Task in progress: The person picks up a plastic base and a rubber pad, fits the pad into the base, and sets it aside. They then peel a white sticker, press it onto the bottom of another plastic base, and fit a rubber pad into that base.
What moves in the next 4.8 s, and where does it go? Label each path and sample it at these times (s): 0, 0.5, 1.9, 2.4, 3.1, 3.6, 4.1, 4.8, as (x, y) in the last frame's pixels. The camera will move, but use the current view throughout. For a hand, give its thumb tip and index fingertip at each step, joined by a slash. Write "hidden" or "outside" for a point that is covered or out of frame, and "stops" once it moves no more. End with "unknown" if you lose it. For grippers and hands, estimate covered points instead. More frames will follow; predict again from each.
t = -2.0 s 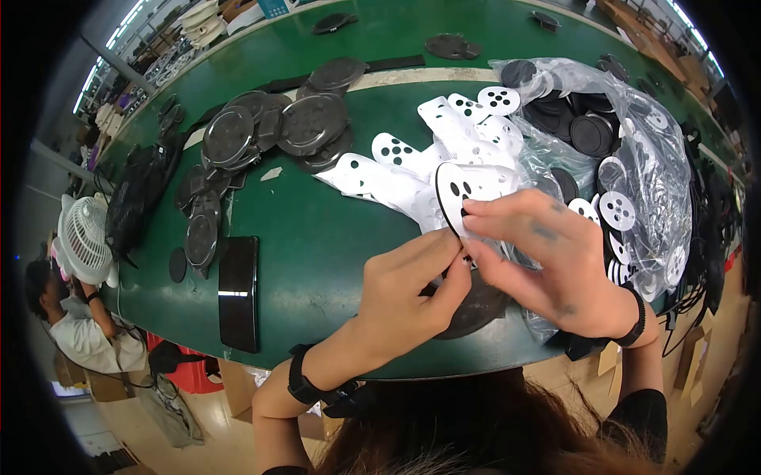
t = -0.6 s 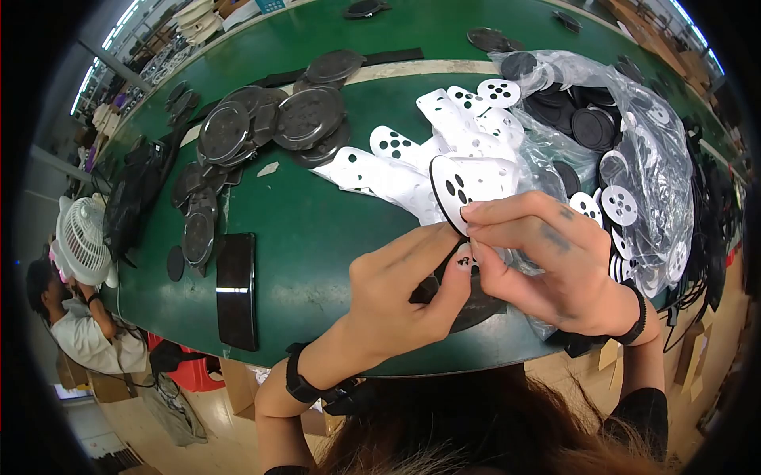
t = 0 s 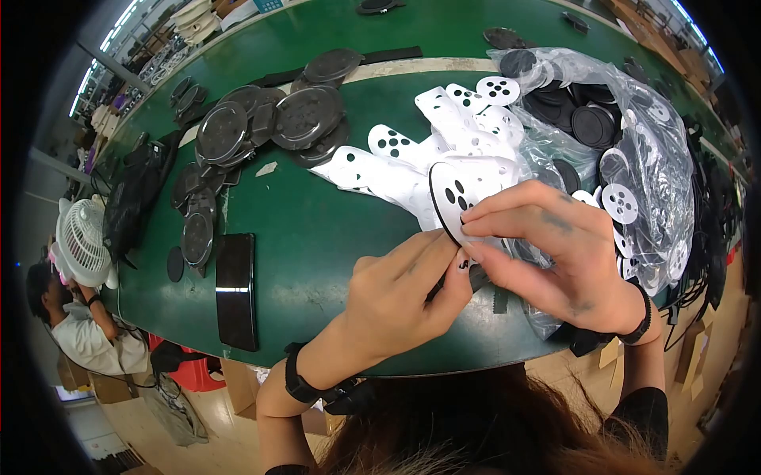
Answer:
smoky translucent plastic base: (474, 279) hidden hidden hidden (474, 310) (469, 315) (472, 363) (442, 228)
round black rubber pad: (452, 204) (455, 202) (449, 209) (451, 213) (456, 224) (458, 180) (485, 187) (530, 170)
white perforated sticker backing: (455, 201) (458, 200) (450, 205) (456, 210) (464, 203) (529, 119) hidden hidden
left hand: (449, 257)/(448, 260) (449, 259)/(450, 244) (453, 266)/(444, 242) (459, 273)/(449, 252) (451, 260)/(443, 271) (424, 233)/(440, 255) (466, 229)/(497, 252) (351, 215)/(379, 201)
right hand: (492, 258)/(483, 228) (491, 264)/(483, 241) (489, 264)/(481, 240) (487, 266)/(489, 250) (506, 250)/(497, 238) (562, 122)/(558, 120) (482, 263)/(488, 122) (561, 214)/(504, 115)

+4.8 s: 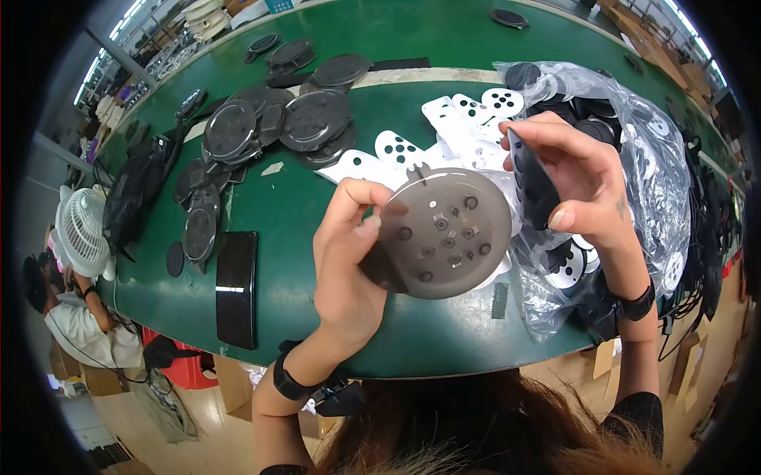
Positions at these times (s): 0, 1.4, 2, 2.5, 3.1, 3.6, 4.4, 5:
smoky translucent plastic base: (445, 233) (445, 230) (463, 206) (470, 157) (566, 39) stops
round black rubber pad: (531, 180) (481, 206) (475, 203) (472, 155) (567, 37) stops
smoky translucent plastic base: (340, 70) (340, 70) (340, 70) (340, 70) (355, 67) (387, 102) (405, 121) (405, 121)
smoky translucent plastic base: (291, 55) (291, 55) (291, 55) (291, 55) (291, 55) (291, 55) (262, 20) hidden
left hand: (363, 215)/(388, 204) (463, 256)/(437, 212) (451, 248)/(427, 192) (430, 216)/(415, 171) (451, 248)/(456, 194) (449, 264)/(462, 202) (432, 229)/(435, 183) (389, 183)/(346, 111)
right hand: (561, 220)/(509, 127) (505, 197)/(494, 172) (482, 243)/(500, 152) (508, 136)/(499, 150) (394, 88)/(361, 50) (368, 103)/(366, 85) (351, 50)/(346, 33) (376, 143)/(365, 121)

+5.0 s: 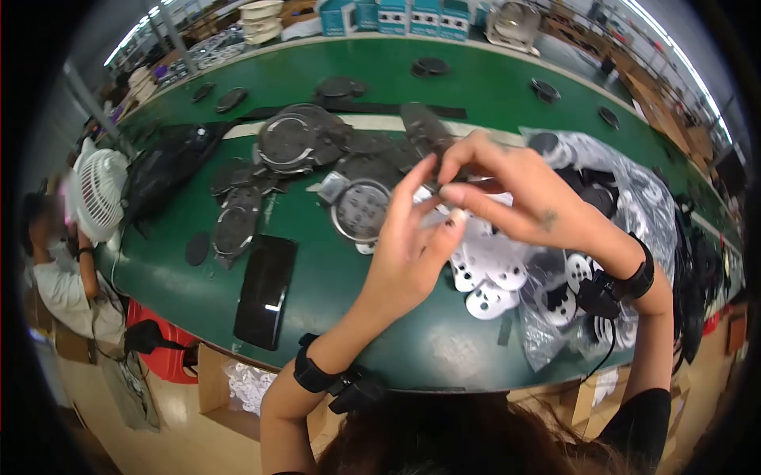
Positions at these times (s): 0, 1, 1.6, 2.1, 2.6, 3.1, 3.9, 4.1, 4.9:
smoky translucent plastic base: (428, 137) (488, 316) (485, 332) (487, 332) (491, 326) (492, 323) (499, 310) (500, 311) (492, 323)
round black rubber pad: hidden (579, 250) (532, 247) (525, 246) (516, 244) (500, 240) (492, 240) (494, 240) (506, 222)
white perforated sticker backing: hidden (579, 250) (533, 245) (526, 245) (517, 242) (503, 238) (496, 238) (497, 238) hidden
left hand: (462, 220)/(427, 158) (463, 245)/(481, 261) (499, 277)/(498, 265) (499, 277)/(507, 268) (493, 274)/(500, 268) (494, 274)/(496, 270) (486, 280)/(489, 274) (488, 282)/(490, 275) (471, 244)/(478, 256)
right hand: (459, 190)/(452, 172) (591, 241)/(600, 236) (543, 220)/(544, 213) (536, 220)/(536, 215) (536, 224)/(541, 211) (522, 276)/(520, 258) (518, 282)/(514, 265) (519, 279)/(523, 265) (537, 226)/(540, 187)

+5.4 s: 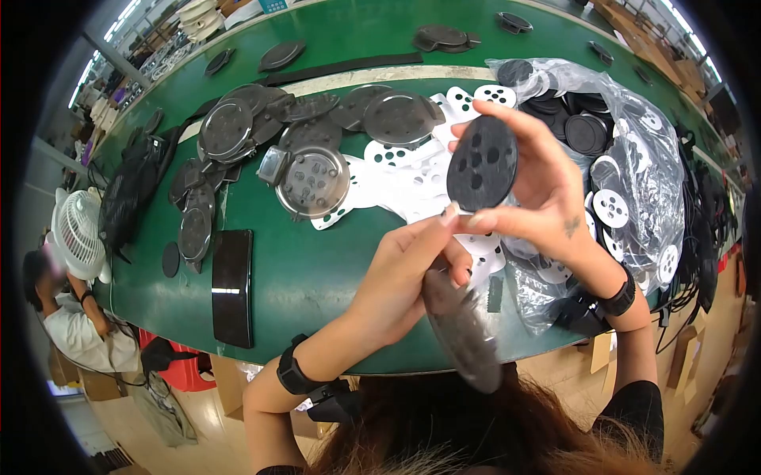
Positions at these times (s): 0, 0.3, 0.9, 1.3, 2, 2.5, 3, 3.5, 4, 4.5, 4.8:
smoky translucent plastic base: (463, 332) (456, 223) (419, 177) (428, 175) (439, 183) (453, 178) (461, 175) outside stops
round black rubber pad: (482, 164) (534, 111) (497, 146) (489, 164) (480, 173) (470, 173) (463, 176) outside stops
smoky translucent plastic base: (282, 55) (282, 55) (282, 55) (282, 55) (282, 55) (282, 55) (282, 55) (282, 55) (386, 21) (385, 11) (353, 13)
left hand: (443, 211)/(474, 235) (384, 186)/(430, 175) (400, 202)/(405, 149) (425, 224)/(412, 160) (443, 246)/(438, 166) (441, 244)/(442, 168) (429, 217)/(406, 157) (415, 195)/(399, 154) (440, 222)/(430, 176) (442, 227)/(437, 186) (326, 152)/(396, 150)
right hand: (475, 226)/(479, 103) (527, 154)/(531, 61) (536, 162)/(493, 129) (510, 164)/(493, 127) (505, 171)/(494, 137) (483, 217)/(485, 139) (494, 180)/(527, 190) (503, 47)/(492, 75) (417, 52)/(409, 28) (414, 14)/(413, 14) (450, 47)/(427, 36)

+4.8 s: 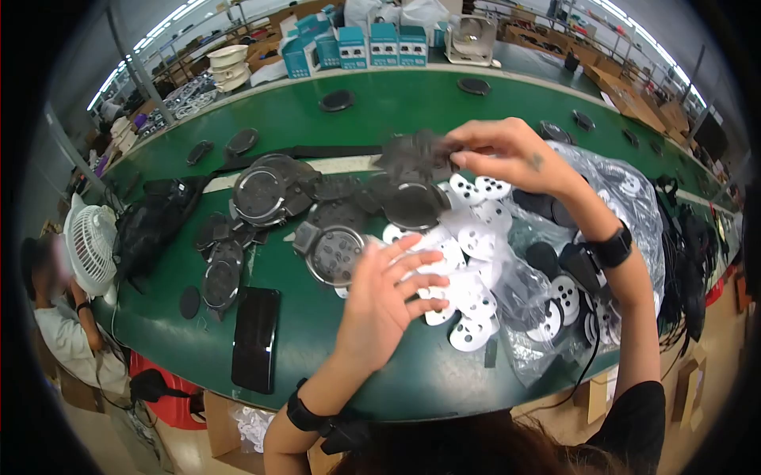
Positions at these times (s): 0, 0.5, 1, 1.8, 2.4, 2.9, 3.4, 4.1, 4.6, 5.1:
smoky translucent plastic base: (415, 159) (461, 239) (479, 350) (470, 353) (469, 343) (465, 348) (460, 372) (454, 311) (454, 273) (452, 275)
round black rubber pad: hidden hidden (533, 251) (471, 274) (459, 275) (474, 267) (475, 259) (518, 225) (485, 262) (480, 260)
white perforated sticker backing: hidden hidden (534, 250) (471, 272) (459, 272) (504, 223) hidden hidden hidden hidden
left hand: (371, 241)/(417, 239) (415, 272)/(422, 246) (430, 276)/(432, 326) (462, 302)/(455, 305) (461, 302)/(453, 302) (455, 294)/(446, 299) (450, 289)/(463, 300) (385, 264)/(415, 268) (428, 306)/(415, 261) (454, 316)/(433, 265)
right hand: (463, 160)/(446, 148) (558, 252)/(553, 230) (552, 267)/(559, 256) (493, 309)/(496, 291) (491, 316)/(491, 299) (536, 215)/(531, 213) (483, 308)/(478, 214) (517, 264)/(504, 189) (498, 269)/(487, 239) (494, 259)/(485, 238)

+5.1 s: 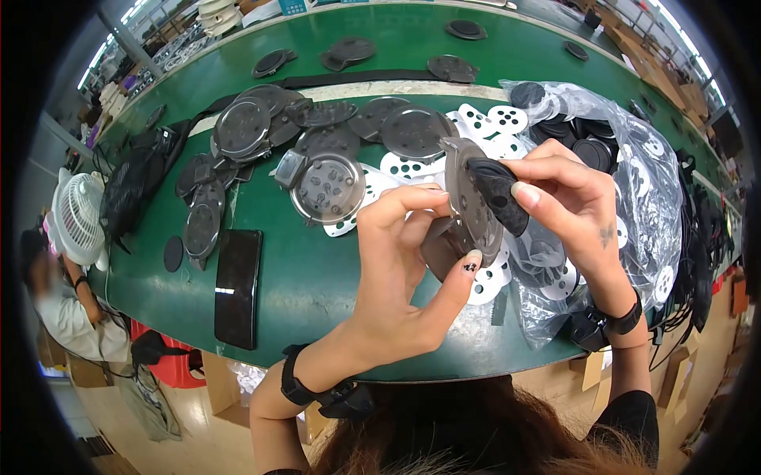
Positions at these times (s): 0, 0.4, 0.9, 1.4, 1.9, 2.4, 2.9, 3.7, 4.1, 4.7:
smoky translucent plastic base: (472, 203) (471, 206) (474, 202) (477, 216) (584, 68) stops
round black rubber pad: (498, 195) (495, 196) (486, 202) (480, 219) (584, 66) stops
smoky translucent plastic base: (452, 68) (452, 68) (452, 68) (452, 68) (452, 68) (462, 63) (449, 171) (501, 230) (482, 362) (494, 335)
round black rubber pad: hidden hidden hidden hidden hidden hidden hidden (573, 150) (504, 224) (493, 233)
left hand: (465, 264)/(441, 192) (467, 266)/(443, 190) (463, 266)/(445, 209) (450, 238)/(403, 186) (437, 209)/(404, 167) (451, 230)/(429, 186) (468, 238)/(469, 202) (453, 234)/(464, 215) (469, 255)/(487, 240) (484, 264)/(488, 239)
right hand: (517, 194)/(507, 166) (520, 199)/(503, 169) (485, 256)/(495, 164) (511, 191)/(524, 211) (531, 86)/(519, 98) (472, 76)/(467, 62) (490, 245)/(493, 197) (580, 157)/(582, 145) (541, 256)/(525, 253) (522, 277)/(518, 258)

